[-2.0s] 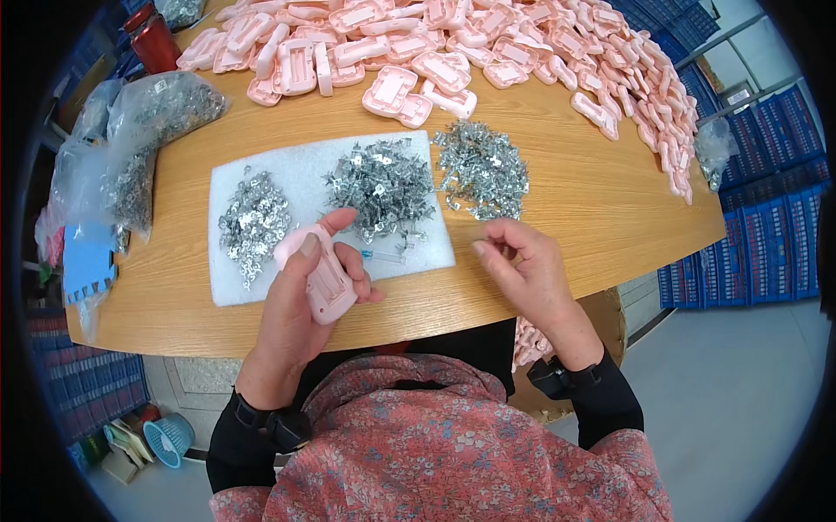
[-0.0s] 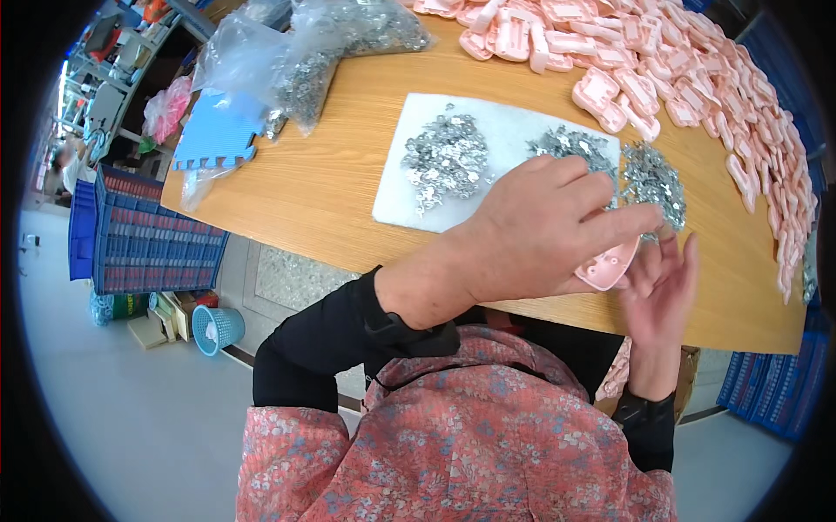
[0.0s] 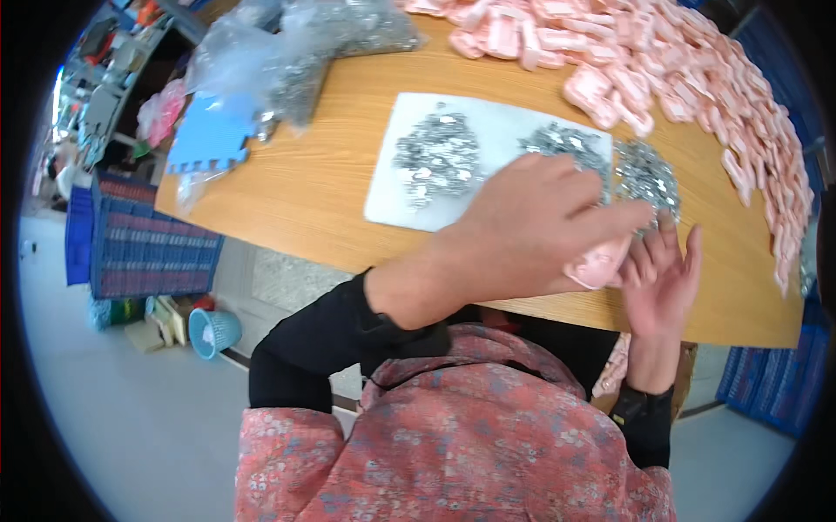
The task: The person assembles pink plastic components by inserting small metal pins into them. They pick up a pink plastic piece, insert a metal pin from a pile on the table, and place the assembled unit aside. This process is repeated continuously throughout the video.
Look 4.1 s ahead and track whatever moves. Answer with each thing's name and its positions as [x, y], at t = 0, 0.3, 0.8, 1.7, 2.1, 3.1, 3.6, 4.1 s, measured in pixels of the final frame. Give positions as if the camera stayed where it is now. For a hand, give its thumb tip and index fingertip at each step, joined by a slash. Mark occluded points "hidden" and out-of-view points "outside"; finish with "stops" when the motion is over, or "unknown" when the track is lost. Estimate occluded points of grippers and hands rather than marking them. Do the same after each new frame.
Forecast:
pink plastic shell: [597, 262] [505, 231] [488, 248] [510, 240] [534, 241] [491, 216] [505, 242] [537, 238]
left hand: [600, 274]/[630, 202] [472, 186]/[532, 174] [449, 182]/[527, 211] [535, 232]/[550, 219] [561, 231]/[568, 220] [517, 201]/[529, 184] [535, 231]/[545, 218] [565, 229]/[572, 212]
right hand: [695, 229]/[667, 220] [721, 209]/[704, 190] [652, 206]/[650, 201] [610, 228]/[611, 227] [579, 241]/[571, 243] [599, 238]/[603, 228] [591, 228]/[594, 220] [589, 228]/[596, 217]

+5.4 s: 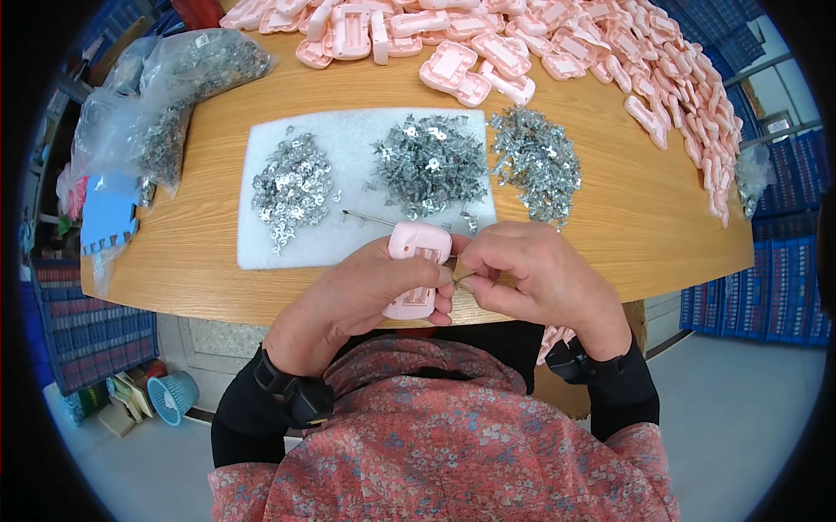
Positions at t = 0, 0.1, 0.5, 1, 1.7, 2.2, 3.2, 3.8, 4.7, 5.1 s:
pink plastic shell: [415, 270] [415, 269] [416, 263] [421, 281] [428, 295] [427, 292] [421, 299] [416, 294] [352, 278] [375, 268]
small screwdriver: [385, 223] [385, 223] [385, 223] [385, 223] [385, 223] [385, 223] [385, 223] [385, 223] [409, 205] [405, 247]
small metal contact: [456, 278] [458, 274] [469, 256] [444, 262] [440, 268] hidden hidden hidden hidden hidden
left hand: [447, 273]/[463, 254] [448, 262]/[463, 250] [396, 189]/[468, 219] [406, 207]/[463, 256] [412, 222]/[471, 271] [415, 218]/[464, 230] [417, 222]/[464, 235] [409, 220]/[460, 236] [315, 218]/[387, 229] [342, 205]/[412, 223]
right hand: [472, 282]/[473, 271] [473, 278]/[474, 269] [475, 254]/[477, 256] [458, 270]/[475, 261] [456, 262]/[464, 253] [453, 260]/[446, 252] [443, 260]/[435, 261] [437, 260]/[428, 249] [435, 220]/[421, 200] [429, 260]/[423, 244]

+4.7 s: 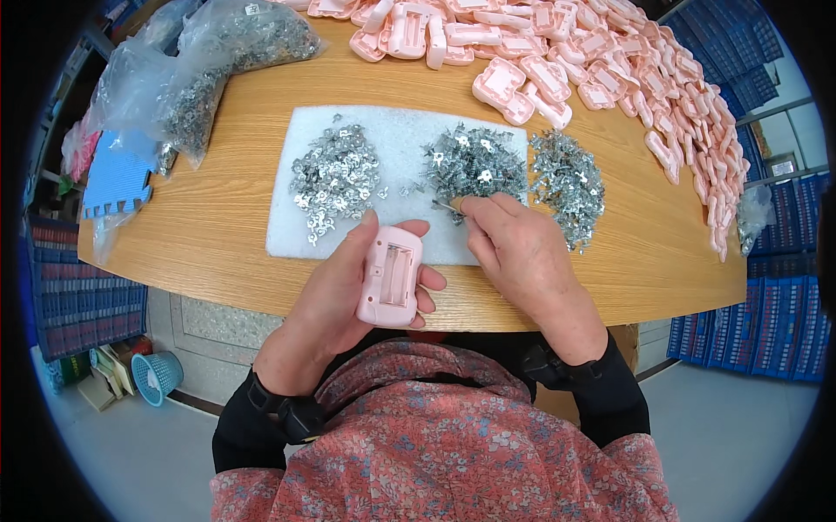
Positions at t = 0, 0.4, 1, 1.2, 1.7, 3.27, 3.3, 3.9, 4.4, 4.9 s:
pink plastic shell: [391, 277] [414, 269] [424, 276] [424, 278] [430, 283] [431, 291] [430, 290] [427, 288] [442, 289] [399, 280]
small screwdriver: [457, 211] [463, 249] [473, 246] [470, 250] [446, 238] [481, 238] [483, 240] [476, 252] [486, 251] [511, 259]
left hand: [361, 212]/[429, 232] [389, 203]/[455, 229] [401, 212]/[459, 257] [406, 214]/[454, 253] [417, 216]/[458, 262] [423, 224]/[472, 262] [422, 224]/[471, 262] [419, 217]/[473, 251] [442, 267]/[454, 238] [399, 238]/[444, 251]
right hand: [477, 229]/[467, 207] [473, 266]/[471, 251] [459, 252]/[456, 232] [452, 258]/[454, 237] [452, 259]/[464, 252] [444, 254]/[468, 249] [446, 254]/[472, 249] [453, 255]/[458, 238] [459, 259]/[457, 250] [443, 270]/[450, 249]

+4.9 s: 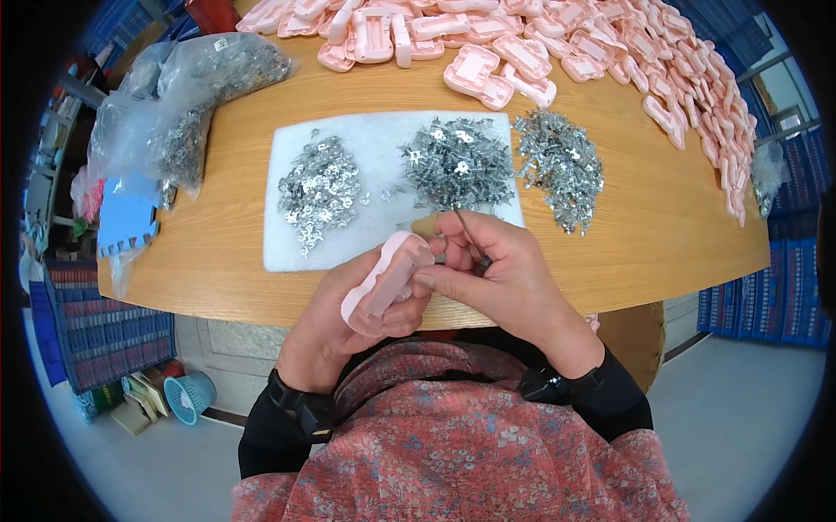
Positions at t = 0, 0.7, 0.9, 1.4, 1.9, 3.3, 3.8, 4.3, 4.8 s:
pink plastic shell: [387, 283] [331, 309] [328, 298] [336, 266] [359, 245] [400, 268] [389, 282] [362, 293] [374, 297]
small screwdriver: [479, 253] [443, 225] [365, 193] [437, 196] [456, 224] [441, 214] [442, 219] [439, 237] [450, 243]
small metal contact: hidden hidden hidden [384, 210] [406, 234] hidden hidden hidden hidden
left hand: [382, 242]/[429, 249] [316, 278]/[356, 255] [303, 268]/[335, 242] [341, 245]/[349, 208] [392, 242]/[373, 192] [379, 241]/[394, 217] [380, 248]/[400, 245] [373, 256]/[401, 270] [372, 255]/[425, 268]
right hand: [425, 269]/[432, 248] [417, 224]/[414, 214] [376, 206]/[384, 197] [392, 212]/[414, 206] [415, 242]/[435, 240] [406, 227]/[405, 220] [410, 233]/[406, 217] [395, 259]/[402, 256] [408, 274]/[406, 261]

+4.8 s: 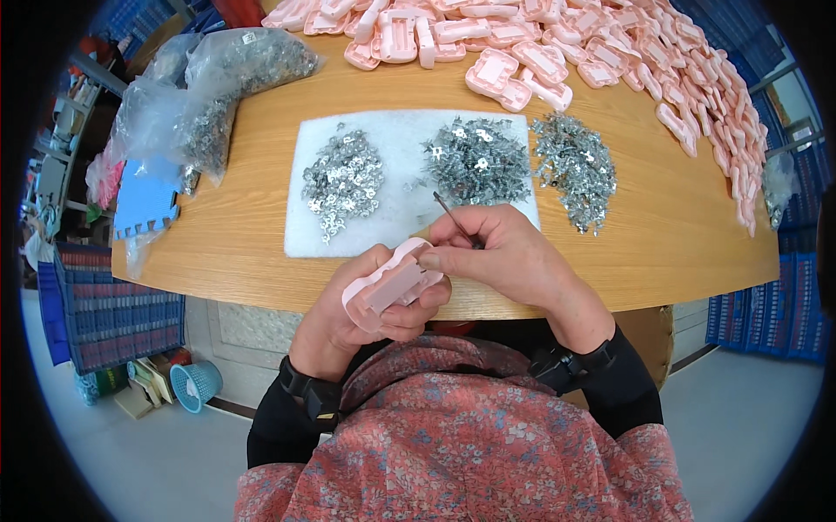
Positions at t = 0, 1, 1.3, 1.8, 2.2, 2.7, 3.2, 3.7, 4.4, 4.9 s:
pink plastic shell: [392, 284] [470, 311] [448, 290] [468, 272] [507, 256] [477, 230] [464, 272] [472, 283] [473, 281] [463, 267]
small screwdriver: [468, 235] [519, 322] [619, 257] [605, 254] [584, 258] [548, 246] [526, 244] [525, 244] [523, 244] [535, 231]
small metal contact: hidden hidden hidden [577, 236] [541, 258] [513, 242] [483, 244] hidden hidden hidden
left hand: [392, 244]/[443, 258] [483, 324]/[494, 289] [474, 285]/[488, 268] [500, 276]/[507, 248] [538, 254]/[544, 229] [512, 248]/[509, 202] [451, 213]/[498, 249] [465, 224]/[503, 254] [463, 235]/[482, 220] [459, 242]/[474, 224]
right hand: [426, 263]/[425, 252] [494, 328]/[492, 294] [600, 243]/[606, 232] [583, 243]/[590, 242] [550, 263]/[556, 251] [520, 254]/[523, 257] [498, 258]/[504, 247] [495, 263]/[511, 252] [494, 255]/[491, 250] [501, 237]/[504, 228]

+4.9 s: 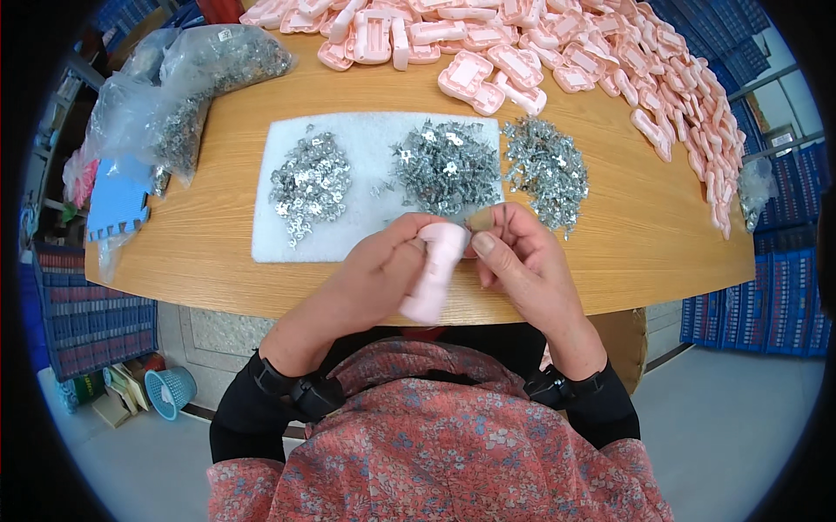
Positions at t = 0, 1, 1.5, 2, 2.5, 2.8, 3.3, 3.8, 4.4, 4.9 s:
pink plastic shell: [432, 271] [410, 253] [608, 350] hidden hidden hidden hidden hidden hidden hidden
pink plastic shell: [465, 73] [465, 73] [465, 73] [457, 60] [356, 210] [369, 254] [402, 250] [418, 238] [402, 256] [408, 268]
small screwdriver: [506, 235] [508, 265] [515, 255] [521, 246] [526, 239] [526, 228] [529, 236] [504, 262] [502, 240] [473, 248]
small metal contact: hidden hidden hidden hidden [487, 226] [486, 225] [481, 221] [457, 256] [466, 252] hidden
left hand: [428, 245]/[443, 227] [419, 225]/[460, 217] [498, 128]/[484, 124] [472, 60]/[438, 30] [345, 165]/[399, 179] [348, 204]/[407, 205] [405, 214]/[444, 208] [450, 252]/[454, 212] [405, 219]/[446, 219] [385, 207]/[449, 228]
right hand: [471, 241]/[474, 231] [464, 266]/[465, 232] [617, 342]/[622, 321] [643, 323]/[639, 317] [504, 235]/[509, 224] [495, 226]/[502, 220] [493, 233]/[500, 222] [467, 263]/[472, 258] [470, 258]/[479, 249] [443, 252]/[446, 232]

